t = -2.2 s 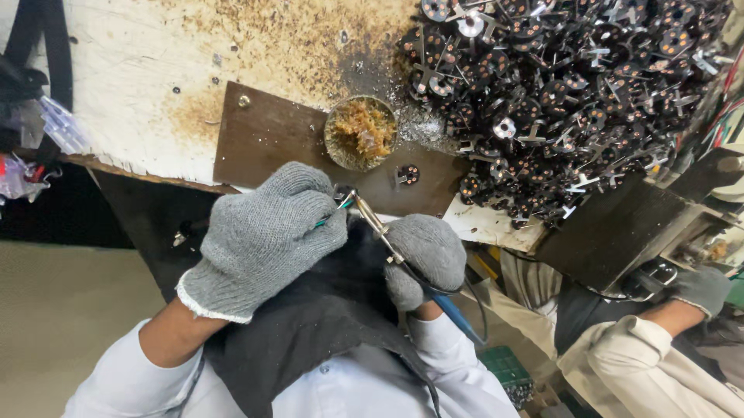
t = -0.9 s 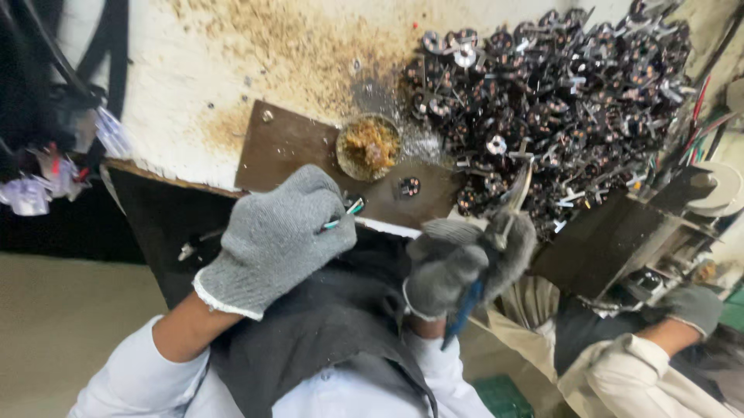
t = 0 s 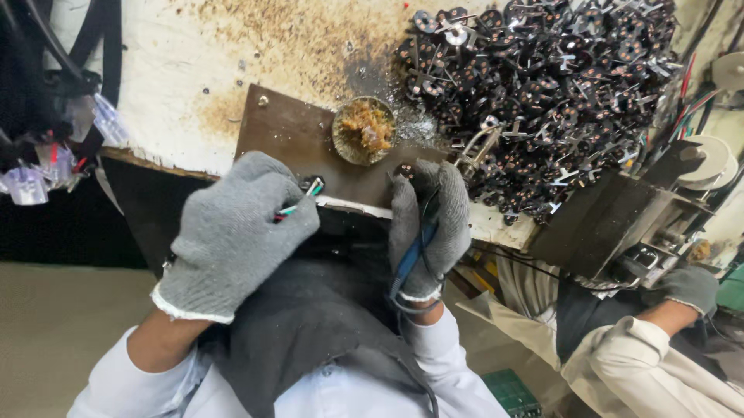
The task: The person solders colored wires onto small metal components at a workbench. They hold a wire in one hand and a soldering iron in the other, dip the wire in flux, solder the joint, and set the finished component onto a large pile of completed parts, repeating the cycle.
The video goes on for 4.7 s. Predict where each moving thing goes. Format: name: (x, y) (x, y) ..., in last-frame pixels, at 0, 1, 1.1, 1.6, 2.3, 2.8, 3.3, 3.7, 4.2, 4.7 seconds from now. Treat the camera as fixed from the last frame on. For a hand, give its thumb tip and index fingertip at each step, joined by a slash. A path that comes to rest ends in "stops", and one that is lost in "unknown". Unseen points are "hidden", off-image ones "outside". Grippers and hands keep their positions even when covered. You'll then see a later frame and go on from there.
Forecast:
blue-handled soldering iron: (432, 221) (445, 242) (434, 245) (421, 247) (427, 242) (389, 234) (377, 232) (386, 234) (387, 233) (425, 257)
black cable with colored wires: (289, 209) (350, 218) (357, 224) (362, 243) (356, 215) (349, 183) (335, 191) stops
small round black component: (313, 185) (361, 193) (368, 203) (368, 224) (366, 202) (365, 198) (353, 194) (342, 191) stops
left hand: (311, 202)/(295, 202) (351, 244)/(351, 224) (356, 247)/(354, 229) (362, 254)/(358, 245) (355, 227)/(347, 213) (352, 172)/(341, 170) (334, 199)/(341, 196) (336, 210)/(327, 197) (341, 212)/(329, 201) (342, 211)/(328, 205)
right hand: (406, 199)/(443, 183) (388, 235)/(423, 218) (391, 247)/(444, 213) (369, 260)/(421, 232) (380, 230)/(421, 208) (348, 212)/(384, 206) (337, 222)/(368, 212) (352, 206)/(362, 199) (350, 205)/(364, 197) (382, 244)/(382, 233)

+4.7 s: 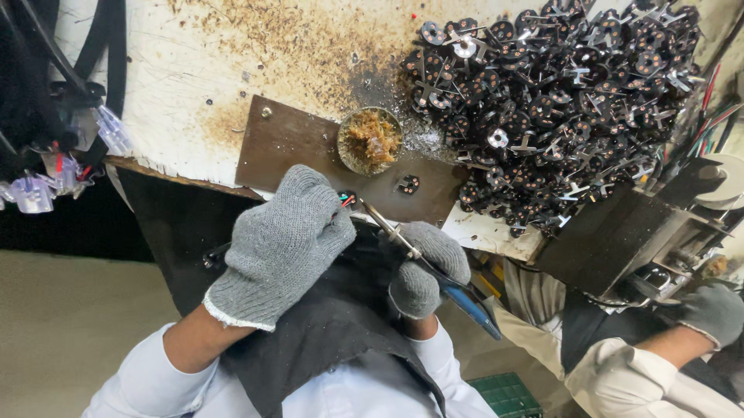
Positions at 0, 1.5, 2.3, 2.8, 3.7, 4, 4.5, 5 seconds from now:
blue-handled soldering iron: (428, 267) (422, 266) (409, 272) (413, 271) (446, 241) (429, 234) (404, 230) (412, 230)
black cable with colored wires: (342, 204) (342, 205) (340, 207) (341, 207) (346, 203) (312, 201) stops
small round black component: (348, 199) (348, 197) (347, 197) (347, 199) (352, 196) (324, 188) (328, 187) (330, 190)
small round black component: (408, 183) (408, 183) (408, 183) (408, 183) (410, 185) (362, 189) stops
left hand: (345, 220)/(331, 214) (347, 217)/(335, 212) (350, 217)/(335, 209) (347, 217)/(336, 212) (353, 213)/(341, 211) (323, 204)/(309, 201) stops
right hand: (385, 253)/(386, 241) (395, 258)/(407, 233) (380, 266)/(384, 243) (388, 253)/(392, 234) (421, 202)/(425, 190) (408, 187)/(429, 171) (411, 191)/(424, 173) (397, 204)/(397, 188)

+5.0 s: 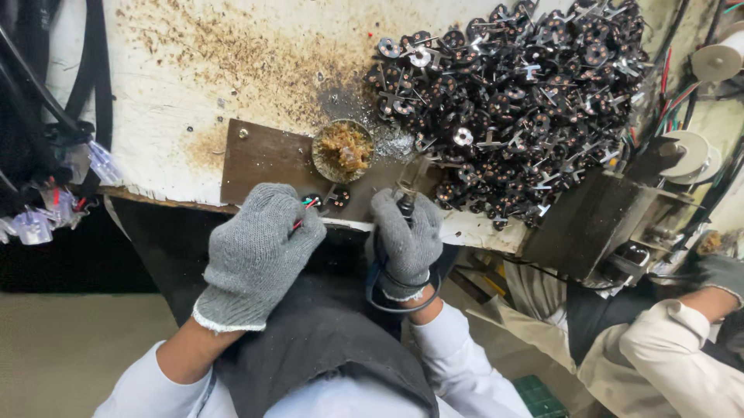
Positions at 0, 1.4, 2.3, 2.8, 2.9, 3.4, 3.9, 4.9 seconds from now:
blue-handled soldering iron: (395, 232) (398, 227) (403, 265) (406, 251) (434, 241) (412, 245) (420, 250) (400, 244)
black cable with colored wires: hidden hidden (364, 245) (360, 241) (357, 241) (355, 253) (360, 254) (303, 220)
left hand: (311, 216)/(297, 219) (135, 107)/(71, 87) (356, 274)/(358, 246) (344, 259)/(340, 244) (349, 254)/(348, 245) (340, 256)/(339, 253) (353, 266)/(349, 246) (315, 219)/(306, 209)
right hand: (380, 210)/(376, 194) (383, 208)/(402, 182) (377, 244)/(412, 220) (372, 253)/(409, 221) (374, 250)/(412, 205) (372, 246)/(403, 206) (361, 254)/(405, 214) (381, 233)/(386, 213)

